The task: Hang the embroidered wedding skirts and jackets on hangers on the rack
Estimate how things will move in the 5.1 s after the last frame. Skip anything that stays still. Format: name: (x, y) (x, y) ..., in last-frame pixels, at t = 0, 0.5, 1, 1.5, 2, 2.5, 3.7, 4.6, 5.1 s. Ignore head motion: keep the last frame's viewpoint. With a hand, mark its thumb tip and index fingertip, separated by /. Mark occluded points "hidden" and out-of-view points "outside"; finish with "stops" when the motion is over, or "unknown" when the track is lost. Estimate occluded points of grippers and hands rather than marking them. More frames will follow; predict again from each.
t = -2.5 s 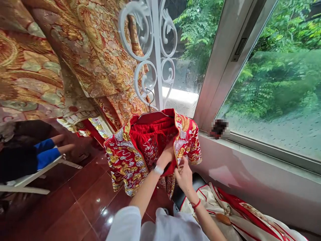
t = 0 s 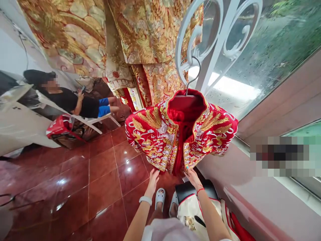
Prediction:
red embroidered wedding jacket: (180, 135) (182, 144) (180, 147) (179, 149) (177, 152) (177, 152) (176, 148) stops
left hand: (159, 169)/(157, 168) (166, 182)/(164, 179) (166, 206)/(164, 197) (162, 209)/(162, 199) (159, 209)/(161, 196) (158, 210)/(158, 201) (163, 204)/(162, 197) (161, 208)/(160, 199) (158, 199)/(153, 199)
right hand: (187, 167)/(188, 168) (178, 187)/(180, 184) (171, 212)/(172, 201) (172, 211)/(174, 208) (171, 212)/(172, 210) (171, 204)/(171, 201) unknown

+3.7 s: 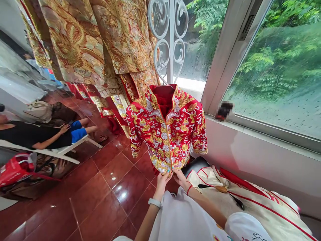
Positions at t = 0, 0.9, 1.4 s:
left hand: (170, 171)/(168, 170) (170, 175)/(167, 172) (166, 173)/(162, 176)

